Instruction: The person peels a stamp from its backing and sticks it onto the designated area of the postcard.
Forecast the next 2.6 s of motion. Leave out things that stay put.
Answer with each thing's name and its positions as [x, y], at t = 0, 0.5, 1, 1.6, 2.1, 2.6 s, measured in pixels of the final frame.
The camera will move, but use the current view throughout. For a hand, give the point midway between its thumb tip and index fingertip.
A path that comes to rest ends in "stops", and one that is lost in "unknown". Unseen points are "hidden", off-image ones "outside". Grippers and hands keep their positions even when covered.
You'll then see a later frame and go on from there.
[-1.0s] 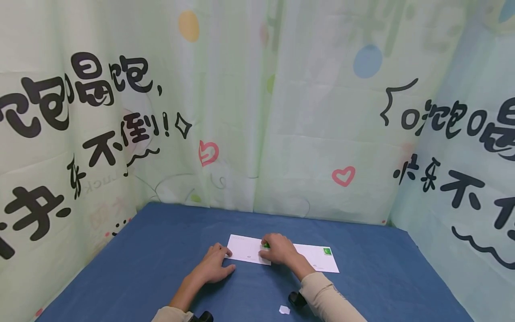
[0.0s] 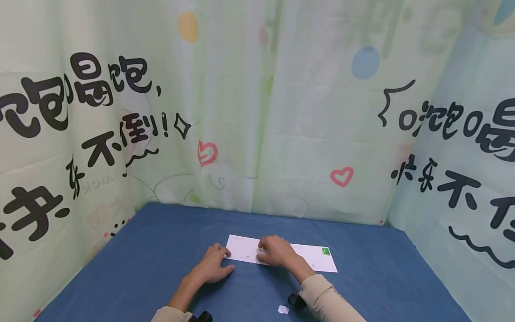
right hand: [264, 250] [265, 251] [265, 252] [267, 244] [269, 241] [269, 246]

